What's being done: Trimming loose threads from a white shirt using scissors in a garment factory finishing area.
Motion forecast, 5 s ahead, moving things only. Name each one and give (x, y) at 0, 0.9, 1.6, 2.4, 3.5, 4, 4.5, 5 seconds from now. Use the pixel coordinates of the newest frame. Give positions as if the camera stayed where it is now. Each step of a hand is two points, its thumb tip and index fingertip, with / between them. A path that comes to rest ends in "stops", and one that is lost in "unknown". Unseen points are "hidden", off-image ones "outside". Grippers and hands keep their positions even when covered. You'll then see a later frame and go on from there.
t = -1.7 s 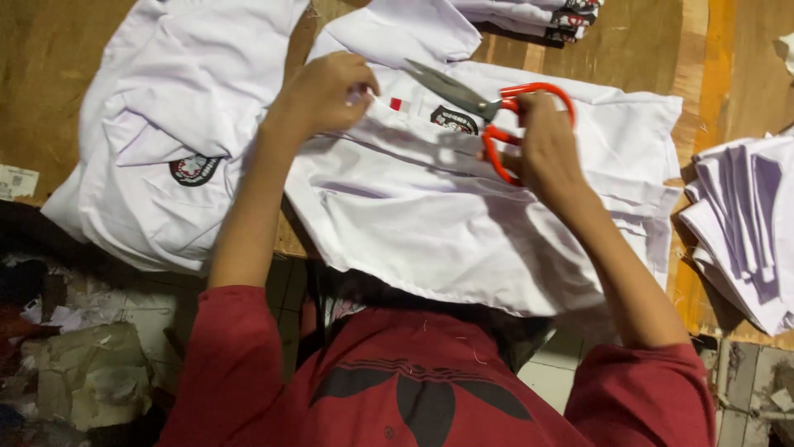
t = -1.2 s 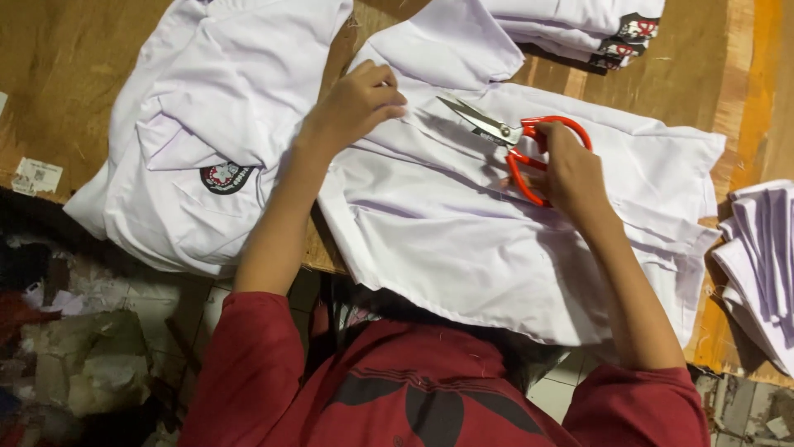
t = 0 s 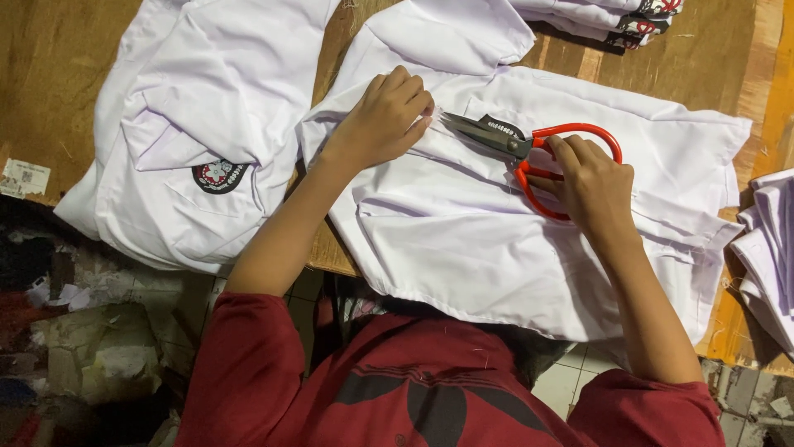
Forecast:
red-handled scissors: (515, 145) (503, 139) (489, 127) (461, 103) (454, 102) (489, 91) (585, 137) (583, 142)
left hand: (426, 115)/(422, 111) (432, 109)/(425, 112) (383, 55)/(380, 60) (372, 48)/(369, 57) (370, 49)/(369, 54) (363, 35)/(361, 40) (529, 21)/(582, 6) (455, 107)/(457, 105)
right hand: (527, 169)/(550, 143) (515, 159)/(544, 148) (501, 154)/(519, 121) (476, 118)/(499, 91) (471, 118)/(490, 101) (503, 117)/(524, 86) (593, 167)/(619, 134) (579, 182)/(617, 139)

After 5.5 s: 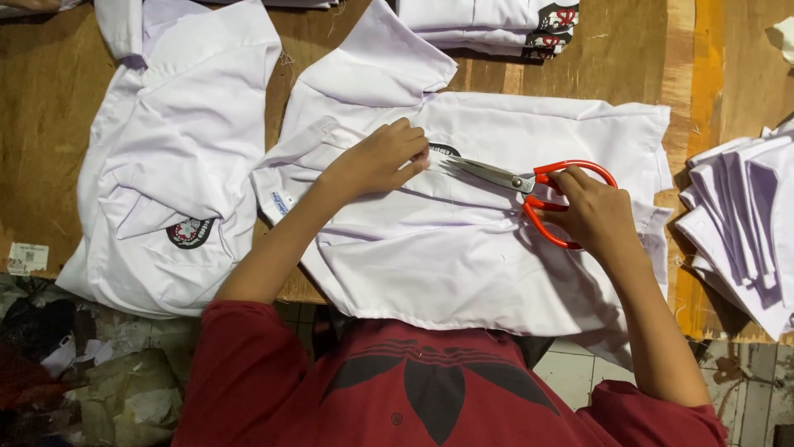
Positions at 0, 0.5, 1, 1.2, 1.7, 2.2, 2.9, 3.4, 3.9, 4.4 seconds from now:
red-handled scissors: (519, 183) (503, 185) (500, 183) (500, 183) (469, 162) (453, 157) (511, 170) (564, 207) (569, 216) (561, 211)
left hand: (431, 167)/(418, 163) (431, 155)/(425, 157) (431, 154)/(425, 157) (428, 148)/(422, 149) (384, 103)/(385, 119) (388, 110)/(388, 125) (420, 94)/(415, 106) (475, 67)/(513, 41) (486, 183)/(480, 172) (497, 173)/(492, 173)
right hand: (532, 212)/(551, 179) (518, 212)/(535, 182) (520, 212)/(529, 180) (519, 210)/(532, 182) (496, 168)/(508, 160) (473, 177)/(492, 158) (525, 193)/(544, 167) (569, 233)/(600, 212) (578, 252)/(605, 218) (565, 241)/(595, 215)

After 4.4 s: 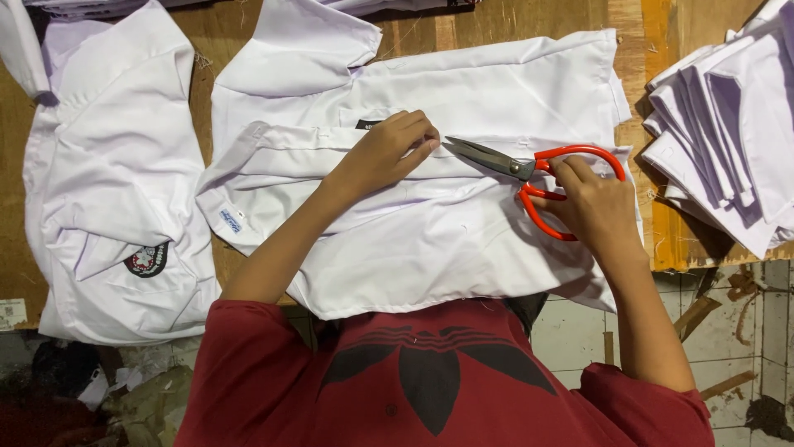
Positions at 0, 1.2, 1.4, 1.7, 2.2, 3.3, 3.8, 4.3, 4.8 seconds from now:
red-handled scissors: (517, 168) (515, 164) (525, 161) (467, 154) (455, 150) (467, 163) (509, 167) (556, 165) (578, 189)
left hand: (436, 143)/(433, 143) (433, 140)/(431, 139) (406, 117)/(405, 120) (361, 107)/(362, 113) (350, 113)/(356, 121) (364, 82)/(366, 86) (394, 62)/(427, 43) (460, 140)/(460, 139) (501, 148)/(493, 144)
right hand: (527, 198)/(552, 166) (533, 193)/(550, 162) (559, 191)/(565, 157) (476, 176)/(508, 144) (475, 169)/(493, 142) (490, 177)/(493, 150) (521, 193)/(543, 166) (571, 205)/(592, 167) (572, 229)/(612, 196)

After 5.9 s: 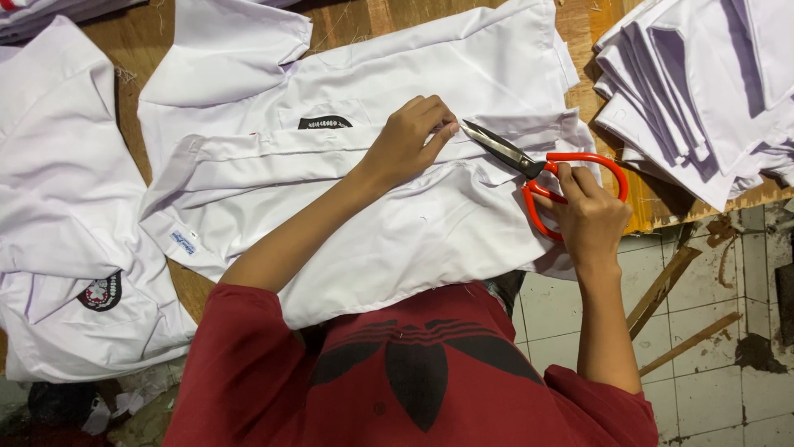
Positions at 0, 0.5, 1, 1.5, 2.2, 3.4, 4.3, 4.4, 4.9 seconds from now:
red-handled scissors: (527, 165) (530, 165) (486, 158) (477, 160) (479, 159) (475, 191) (602, 156) (602, 160) (600, 166)
left hand: (457, 126)/(451, 129) (446, 107)/(440, 114) (414, 87)/(411, 97) (414, 93)/(407, 104) (367, 35)/(365, 32) (353, 67)/(362, 36) (520, 173)/(542, 156) (554, 175)/(577, 138) (489, 128)/(517, 154)
right hand: (534, 192)/(560, 169) (528, 192)/(564, 167) (501, 183)/(526, 160) (485, 187)/(511, 156) (491, 178)/(512, 159) (492, 214)/(503, 184) (601, 185)/(614, 185) (591, 192)/(619, 176) (591, 189)/(613, 173)

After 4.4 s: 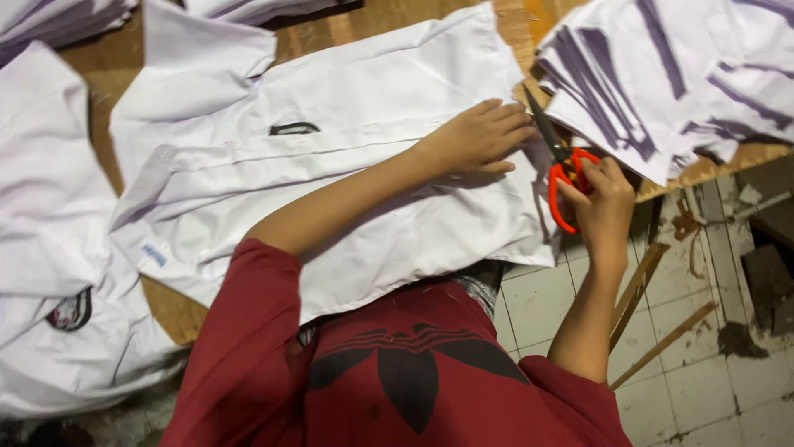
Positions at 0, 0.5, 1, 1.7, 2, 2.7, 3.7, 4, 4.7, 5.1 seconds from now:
red-handled scissors: (560, 151) (557, 155) (526, 140) (556, 157) (571, 166) stops
white short-sleeved shirt with badge: (335, 168) (339, 173) (335, 169) (345, 173) (346, 175) (351, 163) (338, 175) (339, 174) stops
left hand: (518, 167)/(533, 131) (453, 126)/(480, 147) (485, 117)/(523, 131) (346, 168)/(356, 127) (313, 195)/(299, 155) (213, 138)/(205, 111) (394, 164)/(405, 144) (429, 147)/(447, 114) (456, 134)/(466, 103) (469, 118)/(484, 96)
right hand: (554, 182)/(577, 165) (553, 178)/(570, 162) (523, 173)/(550, 154) (552, 165)/(562, 148) (467, 172)/(436, 142) (486, 50)/(483, 43) (465, 141)/(464, 142) (527, 120)/(528, 119) (517, 87)/(515, 89) (519, 99)/(519, 89)

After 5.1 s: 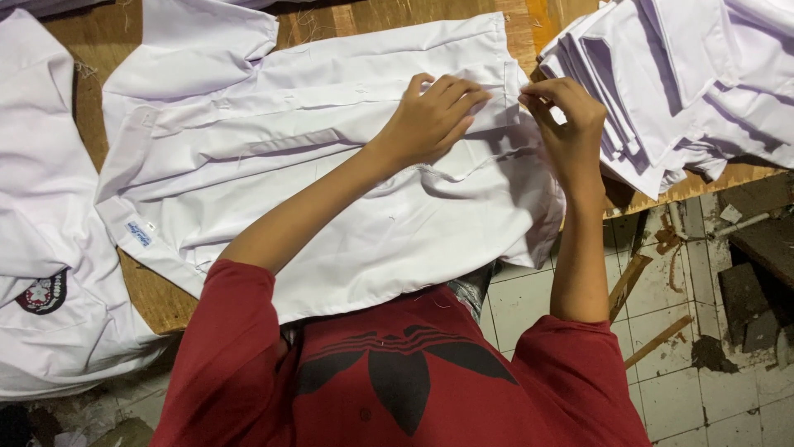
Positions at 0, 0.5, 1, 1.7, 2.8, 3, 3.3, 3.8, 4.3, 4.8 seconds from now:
red-handled scissors: (569, 170) (569, 170) (569, 170) (549, 157) (572, 174) (559, 165) (553, 157) (550, 150) (548, 150) (555, 149)
left hand: (471, 115)/(487, 94) (510, 100)/(508, 87) (529, 165)/(518, 160) (502, 171)/(516, 154) (507, 90)/(499, 93) (494, 82)/(490, 89) (497, 83)/(492, 90) (504, 103)/(496, 94) (503, 98)/(492, 98) (504, 87)/(496, 89)
right hand: (522, 100)/(523, 89) (490, 173)/(487, 147) (563, 166)/(564, 159) (539, 192)/(547, 170) (561, 223)/(600, 184) (548, 211)/(590, 174) (546, 198)/(588, 168) (547, 190)/(583, 156) (544, 188)/(581, 156) (553, 179)/(580, 153)

